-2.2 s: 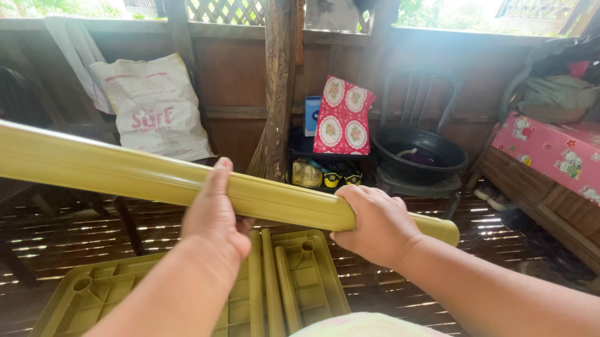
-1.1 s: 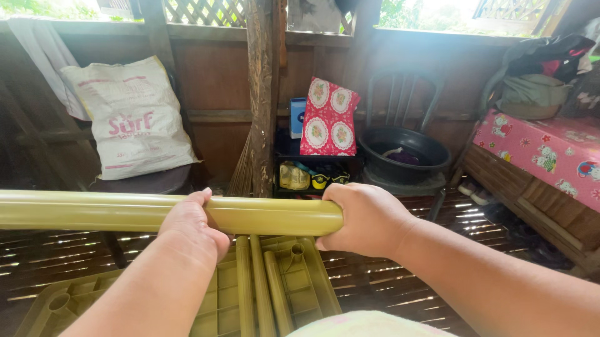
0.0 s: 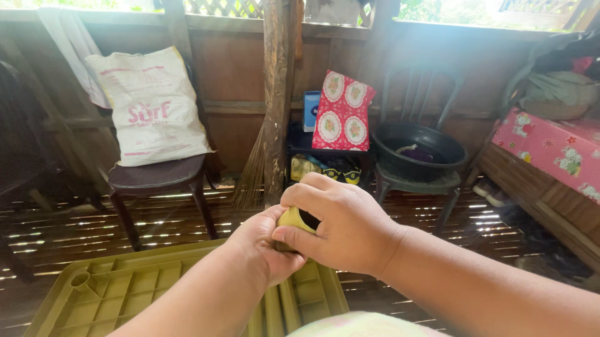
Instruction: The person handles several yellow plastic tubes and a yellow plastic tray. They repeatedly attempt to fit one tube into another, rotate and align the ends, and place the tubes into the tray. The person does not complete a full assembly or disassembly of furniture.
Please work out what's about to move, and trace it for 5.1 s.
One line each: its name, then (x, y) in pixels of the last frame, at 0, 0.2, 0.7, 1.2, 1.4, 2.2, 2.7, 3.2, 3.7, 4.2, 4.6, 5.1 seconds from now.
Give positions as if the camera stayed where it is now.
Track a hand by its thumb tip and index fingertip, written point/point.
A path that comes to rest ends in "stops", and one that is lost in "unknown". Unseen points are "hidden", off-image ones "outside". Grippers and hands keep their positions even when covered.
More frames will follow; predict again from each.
yellow plastic tube (table leg): (292, 225) (305, 227) (324, 244) (313, 292) (305, 303) (315, 285) (338, 298) (352, 312) (359, 308) (359, 295) (360, 292) (358, 299)
left hand: (289, 202)/(299, 208) (311, 199)/(322, 205) (322, 219)/(325, 245) (307, 278)/(321, 285) (302, 289)/(317, 291) (318, 302)/(324, 272) (343, 307)/(348, 287) (355, 311)/(356, 298) (366, 314)/(356, 286) (349, 306)/(353, 276) (355, 322)/(364, 274) (362, 336)/(356, 293)
right hand: (282, 237)/(289, 207) (297, 249)/(298, 211) (336, 253)/(327, 220) (315, 299)/(308, 274) (307, 317)/(301, 286) (320, 298)/(311, 270) (338, 315)/(331, 283) (359, 320)/(343, 295) (366, 322)/(351, 298) (370, 294)/(356, 276) (369, 286)/(354, 266) (363, 302)/(343, 274)

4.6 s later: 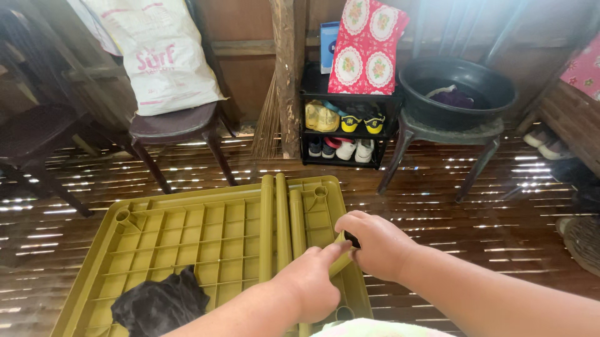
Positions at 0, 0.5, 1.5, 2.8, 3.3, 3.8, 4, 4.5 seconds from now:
yellow plastic tube (table leg): (339, 259) (338, 266) (370, 261) (364, 259) (331, 250) (320, 251) (325, 251) (336, 232)
left hand: (324, 293)/(346, 241) (334, 306)/(338, 259) (359, 311)/(369, 240) (351, 299)/(362, 231) (308, 289)/(328, 222) (292, 289)/(322, 227) (297, 293)/(329, 234) (302, 227)/(359, 185)
right hand: (354, 253)/(339, 230) (343, 270)/(324, 240) (373, 263)/(358, 228) (363, 258)/(356, 231) (329, 245)/(327, 219) (319, 251)/(321, 223) (324, 258)/(327, 230) (360, 207)/(365, 182)

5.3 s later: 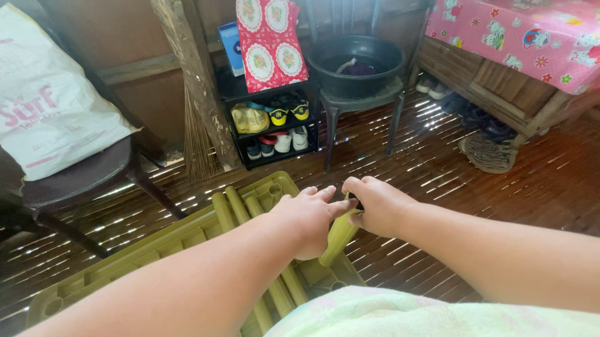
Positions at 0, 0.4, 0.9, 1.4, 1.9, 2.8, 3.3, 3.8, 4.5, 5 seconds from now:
yellow plastic tube (table leg): (339, 236) (345, 235) (345, 229) (337, 223) (334, 220) (332, 214) (339, 214) (355, 201) (348, 215) (333, 234)
left hand: (310, 242)/(355, 200) (320, 246)/(352, 200) (322, 247)/(338, 197) (319, 238)/(327, 189) (316, 229)/(321, 178) (318, 209)/(314, 159) (326, 217)/(318, 166) (346, 220)/(341, 167) (336, 233)/(339, 180) (309, 256)/(327, 207)
right hand: (353, 221)/(346, 191) (348, 225)/(347, 193) (343, 218)/(335, 189) (333, 212)/(323, 184) (326, 202)/(317, 177) (315, 187)/(304, 166) (322, 193)/(307, 168) (343, 188)/(330, 165) (341, 201)/(332, 178) (335, 219)/(325, 195)

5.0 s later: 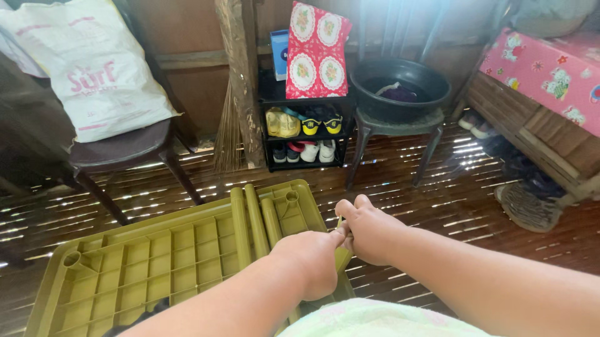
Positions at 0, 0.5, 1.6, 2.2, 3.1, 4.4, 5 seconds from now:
yellow plastic tube (table leg): (342, 256) (331, 262) (335, 262) (349, 255) (369, 239) (345, 263) (346, 277)
left hand: (314, 273)/(342, 227) (301, 279)/(333, 231) (305, 279)/(336, 236) (322, 266)/(351, 222) (355, 256)/(368, 204) (322, 271)/(354, 224) (310, 280)/(367, 239)
right hand: (348, 241)/(342, 215) (338, 247)/(333, 221) (345, 249)/(337, 220) (353, 243)/(349, 213) (363, 228)/(357, 199) (353, 249)/(349, 220) (363, 266)/(363, 231)

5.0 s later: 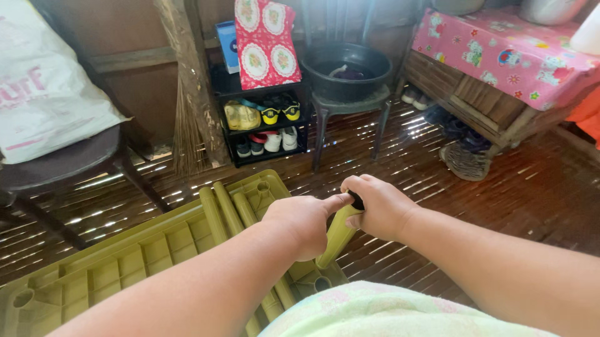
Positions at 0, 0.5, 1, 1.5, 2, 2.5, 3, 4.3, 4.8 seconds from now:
yellow plastic tube (table leg): (337, 234) (335, 248) (329, 254) (330, 259) (334, 264) (332, 264) (344, 257) (357, 245) (360, 246)
left hand: (308, 241)/(350, 197) (308, 252)/(347, 210) (302, 248)/(339, 210) (304, 267)/(340, 224) (304, 283)/(348, 229) (327, 296)/(345, 226) (334, 288)/(352, 227) (358, 264)/(349, 203) (357, 281)/(341, 204)
right hand: (349, 223)/(345, 193) (346, 237)/(344, 206) (336, 242)/(338, 212) (338, 253)/(341, 222) (341, 260)/(343, 227) (340, 261)/(340, 229) (352, 264)/(346, 228) (358, 243)/(347, 210) (357, 236)/(340, 205)

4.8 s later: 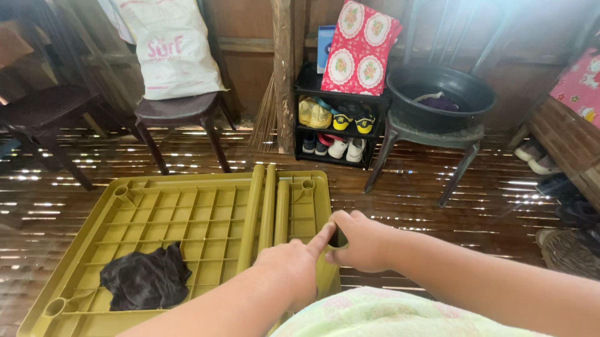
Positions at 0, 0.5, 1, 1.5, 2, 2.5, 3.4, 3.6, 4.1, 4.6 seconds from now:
left hand: (298, 297)/(326, 222) (324, 258)/(320, 230) (332, 246)/(328, 234) (333, 259)/(324, 251) (329, 256)/(323, 249) (325, 255)/(319, 247) (323, 258)/(320, 251) (327, 254)/(322, 248) (318, 258)/(318, 253) (303, 278)/(321, 254)
right hand: (328, 259)/(333, 224) (333, 248)/(332, 219) (340, 247)/(333, 218) (345, 258)/(333, 229) (341, 256)/(329, 231) (336, 258)/(335, 240) (337, 259)/(337, 244) (336, 258)/(337, 242) (334, 258)/(334, 241) (335, 261)/(335, 229)

